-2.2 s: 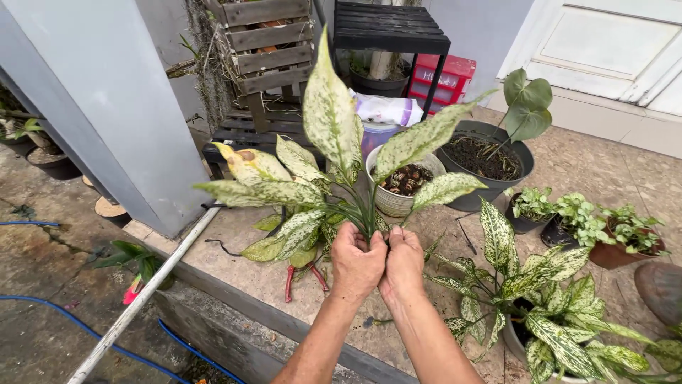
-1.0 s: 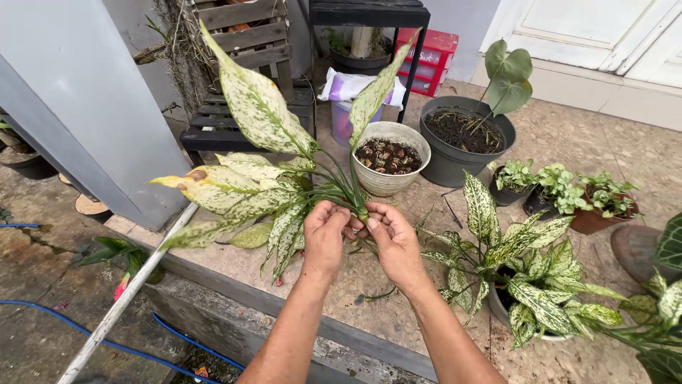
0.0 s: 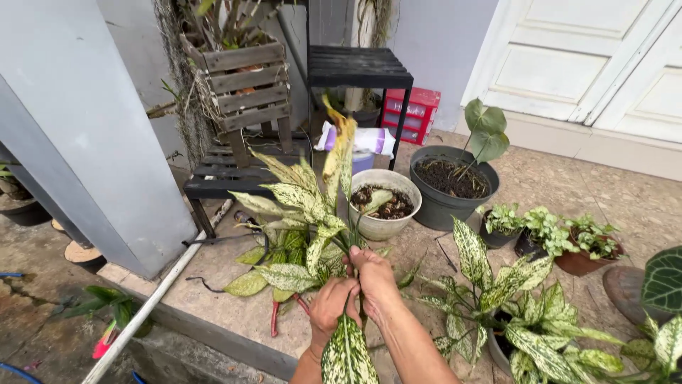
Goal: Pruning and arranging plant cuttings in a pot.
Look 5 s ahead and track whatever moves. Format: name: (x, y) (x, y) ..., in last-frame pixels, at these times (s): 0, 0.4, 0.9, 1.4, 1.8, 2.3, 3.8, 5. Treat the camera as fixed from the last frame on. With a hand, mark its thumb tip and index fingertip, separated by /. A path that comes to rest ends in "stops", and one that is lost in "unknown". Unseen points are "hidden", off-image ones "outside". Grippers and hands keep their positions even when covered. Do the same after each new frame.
variegated leafy plant cutting: (325, 208) (364, 183) (368, 216) (404, 233) (399, 233) (401, 217) stops
red-handled pruning shears: (286, 307) (286, 307) (286, 307) (286, 307) (283, 306) (271, 293) (362, 261) (381, 252)
yellowed leaf with brown spots: (339, 155) (395, 140) (407, 175) (346, 189) (342, 197) (340, 194) (323, 191) (323, 208)
green speckled leaf: (346, 352) (261, 227) hidden hidden hidden hidden hidden hidden
yellow-green ridged stem piece: hidden (389, 289) (399, 301) (410, 316) (405, 326) (401, 321) (400, 309) (409, 308)
left hand: (355, 290)/(358, 286) (319, 266)/(313, 280) (328, 286)/(326, 276) (284, 339)/(269, 323) (276, 298)/(269, 302) (267, 300)/(267, 303) (358, 294)/(342, 262) (365, 291)/(356, 252)
right hand: (358, 246)/(350, 257) (388, 238)/(383, 244) (393, 263)/(385, 262) (416, 272)/(411, 271) (412, 278)/(407, 278) (415, 274)/(408, 277) (404, 273)/(405, 265) (410, 276)/(413, 269)

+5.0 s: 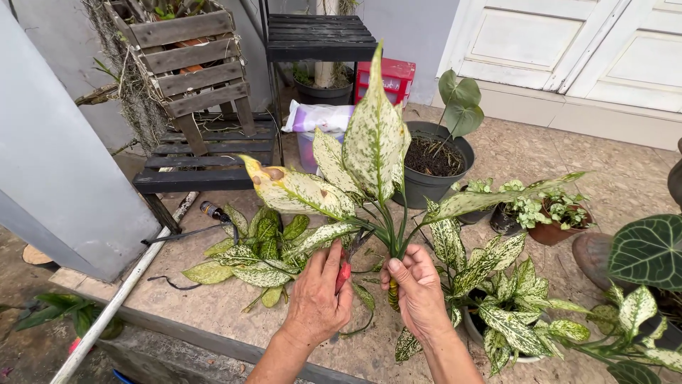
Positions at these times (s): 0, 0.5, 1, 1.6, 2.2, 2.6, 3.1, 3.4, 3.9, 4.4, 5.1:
variegated leafy plant cutting: (384, 197) (376, 200) (375, 202) (377, 203) (378, 204) (374, 213) (375, 196) (381, 193) (403, 200) (398, 195) (356, 201)
red-handled pruning shears: (343, 269) (337, 268) (329, 264) (332, 265) (333, 267) (338, 268) (347, 253) (316, 237) (296, 281) (282, 303) (282, 303)
yellowed leaf with brown spots: (298, 192) (287, 194) (291, 194) (290, 195) (296, 193) (288, 212) (311, 197) (294, 227) hidden hidden hidden
yellow-green ridged stem piece: (393, 295) (389, 295) (389, 296) (389, 296) (390, 298) (395, 303) (391, 289) (394, 286) (400, 282) (397, 285) (391, 301)
left hand: (346, 280)/(335, 239) (339, 276)/(329, 236) (332, 272)/(320, 237) (335, 277)/(322, 239) (335, 275)/(323, 240) (334, 277)/(332, 241) (348, 264)/(343, 238) (330, 241)/(331, 244) (299, 275)/(296, 282) (338, 274)/(337, 255) (383, 246)/(384, 253)
right hand: (393, 262)/(396, 254) (388, 265)/(393, 251) (387, 265)/(391, 254) (388, 265)/(392, 254) (388, 265)/(392, 256) (387, 268)/(390, 262) (382, 248)/(389, 245) (388, 239)/(392, 240) (411, 241)/(403, 243) (412, 260)/(399, 234) (394, 264)/(391, 246)

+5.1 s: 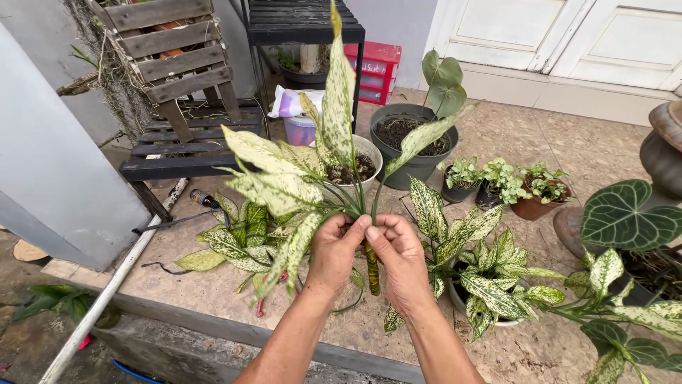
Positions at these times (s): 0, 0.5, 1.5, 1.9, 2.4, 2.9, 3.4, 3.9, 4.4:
variegated leafy plant cutting: (336, 176) (278, 209) (372, 213) (584, 276) (634, 283) (630, 283) (583, 264) (471, 273) (484, 270)
pale speckled leaf: hidden hidden hidden hidden hidden hidden hidden (422, 306) (419, 277)
yellow-green ridged stem piece: (372, 270) (326, 259) (340, 302) (435, 317) (495, 373) outside outside (443, 352) (442, 357)
left hand: (363, 219)/(365, 226) (306, 230)/(313, 235) (331, 254)/(333, 242) (286, 307)/(270, 283) (294, 294)/(274, 275) (317, 274)/(300, 254) (368, 286)/(369, 265) (444, 304)/(446, 279) (422, 295)/(434, 293)
right hand: (373, 235)/(371, 218) (331, 231)/(330, 239) (359, 266)/(356, 256) (471, 291)/(468, 273) (534, 334)/(527, 315) (552, 343)/(536, 314) (523, 341)/(513, 316) (434, 369)/(435, 359) (459, 297)/(451, 289)

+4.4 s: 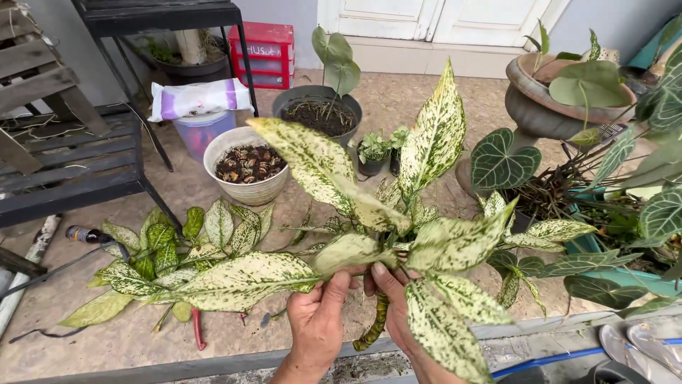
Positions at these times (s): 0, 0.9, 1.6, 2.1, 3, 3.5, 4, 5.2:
variegated leafy plant cutting: (394, 235) (536, 222) (502, 253) (474, 248) (365, 255) (370, 254) (357, 274) (324, 339)
red-handled pruning shears: (208, 322) (208, 322) (205, 275) (229, 291) (254, 330) (260, 320) (246, 293) (276, 301)
pale speckled leaf: (346, 254) (183, 188) (196, 185) stops
yellow-green ridged stem piece: (374, 325) (424, 273) (378, 273) (346, 275) (268, 286) (234, 308) stops
left hand: (342, 274)/(353, 270) (217, 263)/(207, 255) (197, 293)/(198, 295) (242, 338)/(256, 301) (301, 315)/(306, 323) (304, 314)/(312, 321) (281, 287)/(262, 282) (281, 306)/(286, 301)
right hand: (378, 266)/(371, 260) (482, 229)/(473, 236) (427, 259)/(424, 246) (395, 261)/(391, 246) (302, 271)/(303, 267) (310, 269)/(312, 266) (312, 291)/(318, 287) (299, 358)/(313, 344)

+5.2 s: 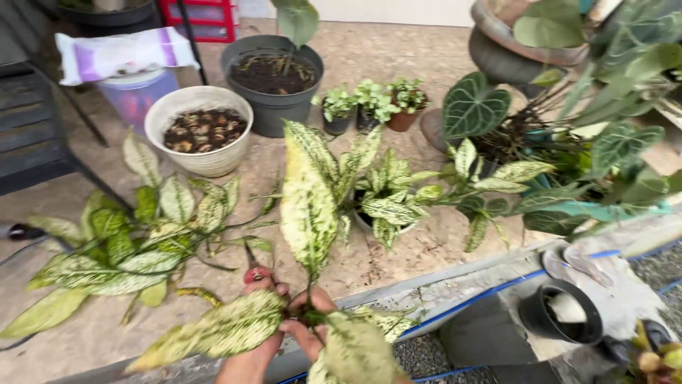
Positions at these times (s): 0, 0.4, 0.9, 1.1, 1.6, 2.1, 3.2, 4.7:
variegated leafy plant cutting: (309, 304) (297, 290) (388, 286) (429, 284) (544, 279) (534, 276) (476, 236) (454, 233)
red-handled pruning shears: (257, 275) (262, 291) (311, 282) (333, 277) (401, 264) hidden hidden hidden
left hand: (260, 280)/(265, 274) (259, 319)/(275, 320) unknown
right hand: (286, 326)/(299, 310) (294, 309)/(291, 322) unknown

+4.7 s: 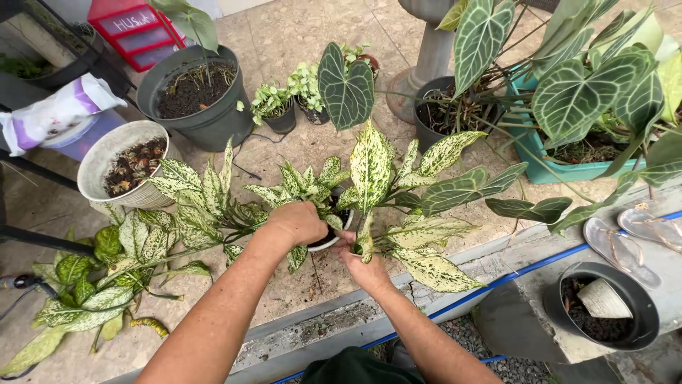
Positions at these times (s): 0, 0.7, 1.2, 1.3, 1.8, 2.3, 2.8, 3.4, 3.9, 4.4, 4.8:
variegated leafy plant cutting: (400, 229) (398, 227) (386, 239) (386, 239) (406, 221) (407, 222) (404, 218) (379, 232) (300, 282) (284, 212) (298, 200)
red-handled pruning shears: hidden hidden hidden hidden (308, 229) hidden hidden (164, 306) (168, 299) stops
left hand: (323, 227)/(308, 223) (308, 241)/(306, 226) (315, 220)/(296, 228) (315, 218)/(293, 223) (285, 233)/(296, 222) (319, 217)/(297, 231) (306, 197)/(283, 210) (147, 317)/(159, 325) (305, 310)/(304, 267) (320, 254)/(312, 239) (317, 234)/(307, 231)
right hand: (343, 250)/(337, 233) (346, 248)/(340, 234) (339, 248)/(337, 240) (339, 248)/(337, 241) (347, 238)/(338, 232) (349, 239)/(339, 232) (350, 241)/(342, 232) (345, 263)/(353, 241) (339, 306)/(333, 295) (330, 257)/(325, 265) (336, 245)/(332, 237)

